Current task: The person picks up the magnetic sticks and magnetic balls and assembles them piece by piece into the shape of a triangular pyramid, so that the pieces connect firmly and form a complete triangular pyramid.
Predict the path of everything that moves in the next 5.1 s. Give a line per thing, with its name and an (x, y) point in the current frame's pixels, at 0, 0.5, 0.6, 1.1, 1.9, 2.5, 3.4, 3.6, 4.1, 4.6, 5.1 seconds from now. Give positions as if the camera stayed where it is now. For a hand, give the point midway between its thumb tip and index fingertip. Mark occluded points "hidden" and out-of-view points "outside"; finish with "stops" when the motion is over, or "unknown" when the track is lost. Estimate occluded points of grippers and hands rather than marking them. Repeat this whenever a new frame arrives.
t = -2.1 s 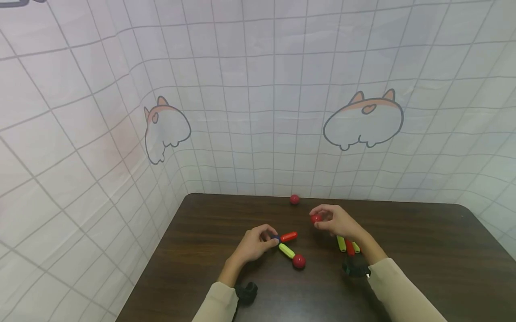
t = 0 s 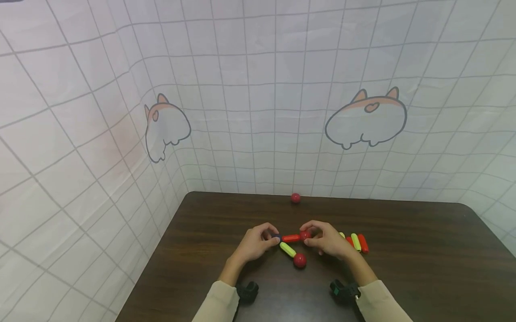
red magnetic stick: (364, 243) (364, 243) (364, 243) (364, 243) (364, 243) (364, 243) (366, 239) (366, 239) (366, 230) (361, 229) (350, 232)
right hand: (300, 233) (300, 232) (300, 231) (309, 225) (358, 223) (357, 234) (360, 235) (360, 236) (359, 228) (355, 225) (343, 228)

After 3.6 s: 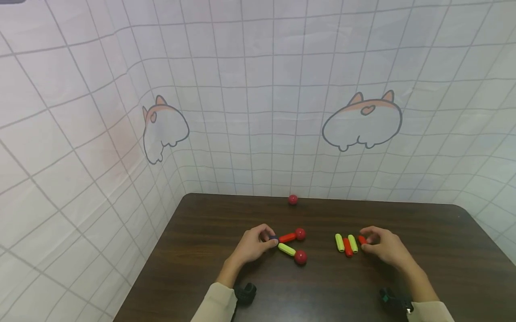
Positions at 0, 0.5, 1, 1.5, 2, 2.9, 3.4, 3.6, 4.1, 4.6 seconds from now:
red magnetic stick: (363, 240) (363, 231) (357, 230) (346, 232) (327, 236) (304, 236) (302, 237) (302, 238) (301, 241) (300, 242)
right hand: (356, 237) (356, 229) (351, 226) (340, 229) (321, 234) (300, 231) (298, 233) stops

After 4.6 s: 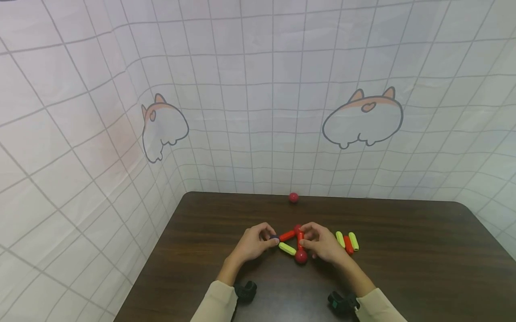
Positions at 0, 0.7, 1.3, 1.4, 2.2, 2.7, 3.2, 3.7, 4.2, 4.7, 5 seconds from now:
red magnetic ball: (298, 229) (298, 229) (298, 229) (298, 229) (298, 227) (295, 225) (292, 223) stops
red magnetic ball: (301, 257) (301, 257) (301, 257) (301, 257) (303, 255) (304, 252) (304, 249) stops
right hand: (298, 233) (298, 235) (299, 237) (299, 237) (299, 236) (303, 231) (333, 215) (347, 225) (347, 231) stops

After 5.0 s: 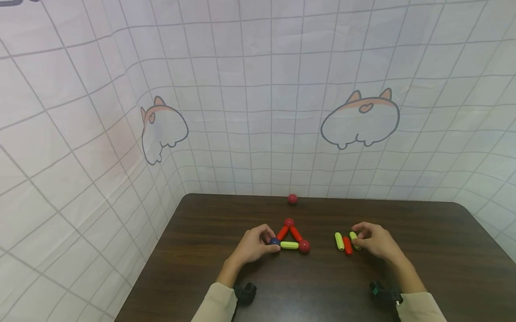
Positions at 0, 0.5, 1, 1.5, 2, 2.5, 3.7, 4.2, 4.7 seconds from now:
yellow magnetic stick: (354, 238) (356, 235) (352, 228) (344, 228) (330, 232) (317, 235) (306, 237) (305, 239) (303, 240)
right hand: (348, 233) (350, 228) (346, 221) (338, 222) (325, 225) (314, 229) (303, 234) (302, 234) (299, 236)

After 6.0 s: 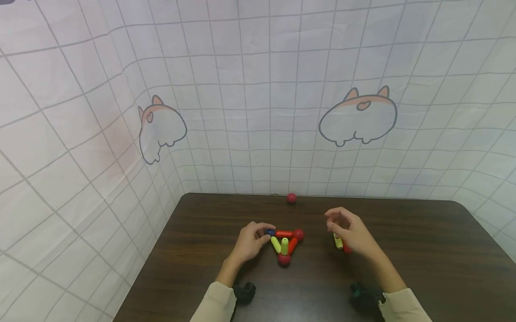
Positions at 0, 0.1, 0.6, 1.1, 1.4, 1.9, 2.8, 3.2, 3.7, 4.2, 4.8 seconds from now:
red magnetic ball: (284, 259) (283, 258) (279, 252) (278, 250) (273, 245) (270, 242) stops
blue magnetic ball: (271, 233) (270, 232) (277, 226) (278, 224) (278, 220) (279, 219) (282, 220) stops
yellow magnetic stick: (276, 244) (274, 244) (277, 236) (276, 234) hidden hidden (280, 227) stops
yellow magnetic stick: (285, 246) (283, 245) (281, 239) (281, 239) (277, 234) stops
red magnetic stick: (347, 248) (347, 248) (347, 248) (347, 245) (350, 241) (351, 237) (350, 230) (345, 226) (334, 227) (325, 230) (315, 231)
right hand: (323, 218) (327, 216) (340, 221) (339, 232) (342, 231) (344, 234) (342, 225) (339, 223) (328, 224) (319, 226) (309, 229)

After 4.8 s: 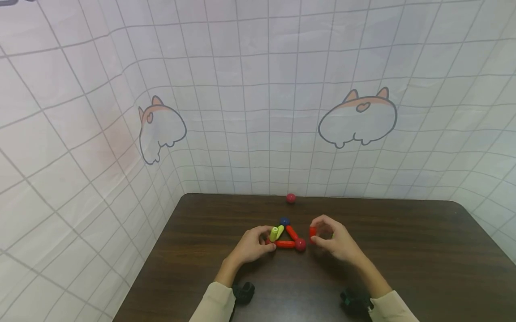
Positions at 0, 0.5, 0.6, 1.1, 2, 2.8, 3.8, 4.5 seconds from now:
red magnetic ball: (301, 244) (300, 246) (300, 247) (300, 250) (294, 257) (287, 258) (288, 257) (284, 254)
red magnetic ball: (268, 242) (268, 243) (268, 243) (269, 243) (269, 237) (270, 235) (281, 228) (279, 227)
blue magnetic ball: (285, 223) (286, 223) (287, 224) (288, 225) (296, 227) (298, 232) (308, 236) (307, 236)
red magnetic stick: (292, 233) (293, 234) (293, 235) (294, 237) hidden (294, 243) stops
yellow magnetic stick: (280, 231) (280, 231) (280, 232) (282, 233) (283, 233) (284, 232) (293, 232) (292, 230)
yellow magnetic stick: (273, 234) (274, 234) (274, 234) (274, 235) (273, 230) (273, 227) (282, 221) (281, 220)
red magnetic stick: (313, 233) (306, 235) (305, 236) (302, 239) (295, 244) (288, 246) (289, 243) (284, 242)
left hand: (275, 235) (275, 235) (275, 236) (275, 236) (272, 233) (271, 229) (282, 239) (285, 242)
right hand: (308, 230) (302, 231) (301, 233) (298, 236) (292, 240) (322, 216) (329, 232) (330, 227)

